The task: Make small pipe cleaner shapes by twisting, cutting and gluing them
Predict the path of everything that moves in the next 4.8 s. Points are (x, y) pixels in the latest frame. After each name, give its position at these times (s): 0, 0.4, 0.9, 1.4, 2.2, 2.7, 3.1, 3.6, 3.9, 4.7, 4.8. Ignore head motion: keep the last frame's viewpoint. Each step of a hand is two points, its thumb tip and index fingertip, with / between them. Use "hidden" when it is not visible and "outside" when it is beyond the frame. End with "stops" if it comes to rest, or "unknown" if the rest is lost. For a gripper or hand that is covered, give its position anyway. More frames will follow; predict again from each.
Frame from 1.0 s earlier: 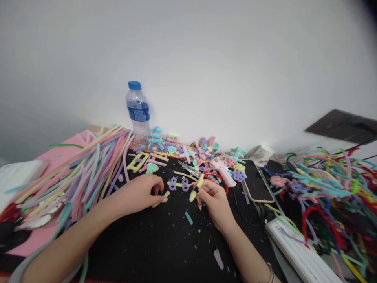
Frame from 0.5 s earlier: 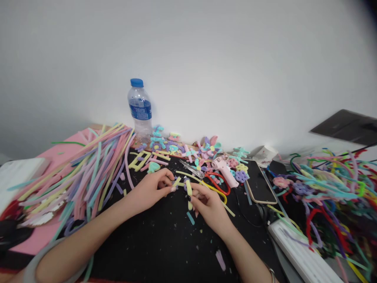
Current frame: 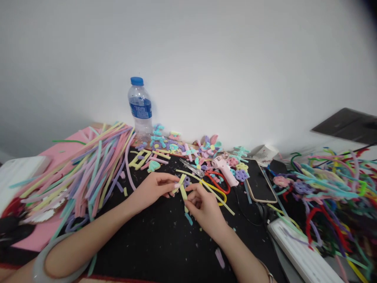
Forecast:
short yellow pipe cleaner piece: (180, 183) (182, 183) (182, 184) (178, 188) (173, 192) (177, 201) (180, 195) (181, 193) (183, 193) (181, 181) (184, 184)
folded yellow pipe cleaner piece: (184, 194) (183, 196) (181, 199) (172, 205) (163, 209) (172, 217) (174, 210) (172, 208) (173, 210) (173, 196) (174, 200)
left hand: (180, 185)/(181, 182) (180, 186)/(184, 184) (179, 187)/(183, 184) (177, 188)/(174, 186) (172, 194)/(169, 188) (179, 202)/(177, 195) (181, 202)/(181, 192) (182, 199)/(184, 192) (183, 194)/(184, 192) (178, 181)/(178, 179) (180, 184)/(179, 183)
right hand: (188, 202)/(185, 193) (185, 203)/(184, 194) (183, 202)/(184, 195) (200, 185)/(196, 186) (202, 184)/(202, 193) (188, 199)/(185, 202) (191, 193)/(190, 203) (193, 191)/(192, 200) (193, 192)/(192, 201) (223, 175)/(224, 170) (225, 174)/(229, 165)

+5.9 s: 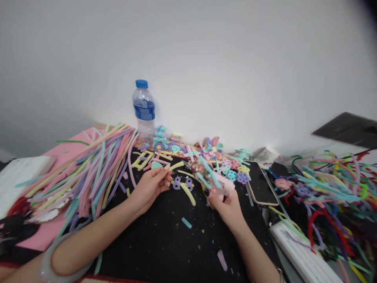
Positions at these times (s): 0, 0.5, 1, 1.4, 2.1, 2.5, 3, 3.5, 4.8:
short yellow pipe cleaner piece: (176, 166) (175, 174) (176, 174) (176, 174) (176, 171) (176, 169) (177, 170) (177, 168) (181, 172)
pink glue gun: (219, 183) (209, 191) (209, 190) (209, 189) (213, 184) (222, 169) (225, 176) stops
left hand: (171, 167)/(172, 175) (172, 172)/(167, 187) (171, 174)/(168, 188) (170, 174)/(167, 187) (169, 170)/(164, 183) (169, 167)/(167, 181) (170, 167)/(168, 181) (171, 167)/(170, 176) (172, 176)/(174, 171)
right hand: (206, 191)/(204, 181) (199, 198)/(194, 191) (199, 198)/(195, 191) (199, 198)/(195, 194) (206, 190)/(205, 184) (223, 179)/(228, 167) (192, 197)/(191, 191) (197, 195)/(192, 190) (195, 194)/(191, 189)

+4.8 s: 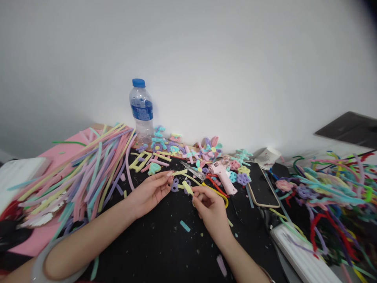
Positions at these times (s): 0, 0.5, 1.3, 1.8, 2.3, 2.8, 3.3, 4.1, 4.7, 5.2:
short yellow pipe cleaner piece: (179, 173) (187, 182) (189, 185) (190, 185) (189, 183) (189, 183) (189, 182) (191, 188) (192, 189) (193, 192)
folded yellow pipe cleaner piece: (188, 189) (186, 192) (188, 196) (188, 196) (187, 196) (186, 197) (185, 200) (186, 208) (186, 211) (187, 214)
left hand: (170, 177)/(173, 173) (178, 179)/(177, 172) (179, 184)/(179, 178) (181, 184)/(182, 187) (180, 184)/(182, 190) (181, 186)/(184, 191) (181, 186)/(182, 193) (184, 190)/(183, 200) (183, 192)/(183, 201) (184, 193)/(182, 203)
right hand: (193, 196)/(190, 191) (189, 199)/(188, 195) (186, 202)/(189, 200) (187, 200)/(190, 198) (186, 201)/(190, 199) (183, 201)/(189, 200) (185, 200)/(188, 199) (188, 198)/(180, 206) (186, 204)/(179, 210) (187, 207)/(180, 215)

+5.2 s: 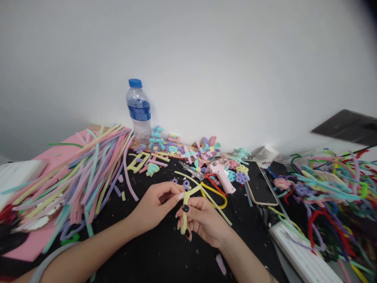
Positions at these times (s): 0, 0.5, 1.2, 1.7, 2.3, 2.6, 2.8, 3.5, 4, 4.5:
short yellow pipe cleaner piece: (191, 192) (188, 185) (188, 186) (191, 192) (192, 193) (191, 193) (188, 186) (190, 191) (187, 197) (178, 197)
folded yellow pipe cleaner piece: (185, 215) (183, 206) (184, 207) (184, 214) (185, 215) (185, 215) (183, 205) (182, 213) (181, 215) (169, 216)
left hand: (182, 194)/(181, 204) (179, 189)/(178, 197) (179, 191)/(179, 200) (183, 195)/(181, 204) (183, 195)/(182, 205) (182, 196)/(182, 205) (179, 190)/(179, 199) (181, 193)/(180, 202) (183, 197)/(181, 205) (165, 171)/(159, 185)
right hand: (185, 207)/(179, 216) (183, 206)/(174, 209) (182, 207)/(176, 209) (183, 204)/(183, 211) (185, 203)/(185, 210) (184, 203)/(188, 210) (179, 210)/(183, 214) (195, 192)/(193, 193) (194, 193)/(195, 195) (188, 191)/(191, 199)

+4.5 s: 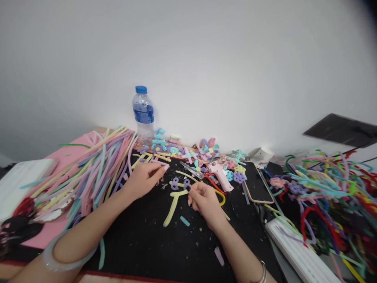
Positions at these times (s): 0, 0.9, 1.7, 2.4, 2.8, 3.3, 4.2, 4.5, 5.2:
short yellow pipe cleaner piece: (179, 193) (173, 193) (177, 193) (173, 171) (162, 161) (161, 163) (161, 164) (162, 166) (171, 172)
folded yellow pipe cleaner piece: (171, 211) (171, 211) (175, 214) (183, 184) (177, 167) (178, 165) (174, 164) (175, 167) (182, 184)
red and yellow scissors: (207, 182) (207, 182) (205, 181) (206, 181) (215, 169) (218, 173) (200, 191) (200, 191) (214, 180)
left hand: (167, 169)/(161, 182) (170, 194)/(155, 198) (176, 198)/(171, 197) (176, 175)/(172, 172) (169, 167)/(165, 166) (169, 168)/(166, 167) (168, 167)/(164, 168) (170, 170)/(166, 169) (175, 180)/(171, 175)
right hand: (189, 188)/(191, 195) (196, 180)/(198, 191) (220, 181)/(219, 180) (219, 192)/(216, 183) (231, 180)/(225, 172) (218, 183)/(221, 179) (196, 196)/(205, 195) (196, 197)/(208, 198) (210, 182)/(217, 187)

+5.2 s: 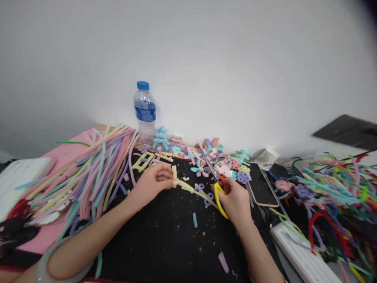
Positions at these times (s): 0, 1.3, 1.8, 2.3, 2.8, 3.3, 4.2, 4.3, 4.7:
short yellow pipe cleaner piece: (174, 174) (180, 198) (172, 191) (169, 187) (167, 187) stops
folded yellow pipe cleaner piece: (185, 186) (169, 210) (163, 204) (158, 197) stops
red and yellow scissors: (219, 183) (210, 174) stops
purple looped pipe cleaner shape: (199, 189) (199, 189) (197, 190) (170, 176) stops
purple looped pipe cleaner shape: (209, 200) (208, 200) (206, 195) (193, 187) (179, 179) stops
left hand: (178, 182)/(173, 177) (176, 195)/(182, 199) (166, 188)/(167, 194) (163, 183)/(165, 189) (164, 182)/(166, 189) (163, 182)/(165, 190) (156, 166)/(153, 173) (156, 165)/(152, 173) (159, 164)/(157, 173)
right hand: (214, 184)/(221, 189) (205, 198)/(207, 204) (203, 195)/(202, 192) (178, 177)/(178, 177) (181, 177)/(177, 176) (168, 198)/(161, 196) (173, 197)/(164, 188) (182, 189)/(174, 180) (201, 175)/(193, 170)

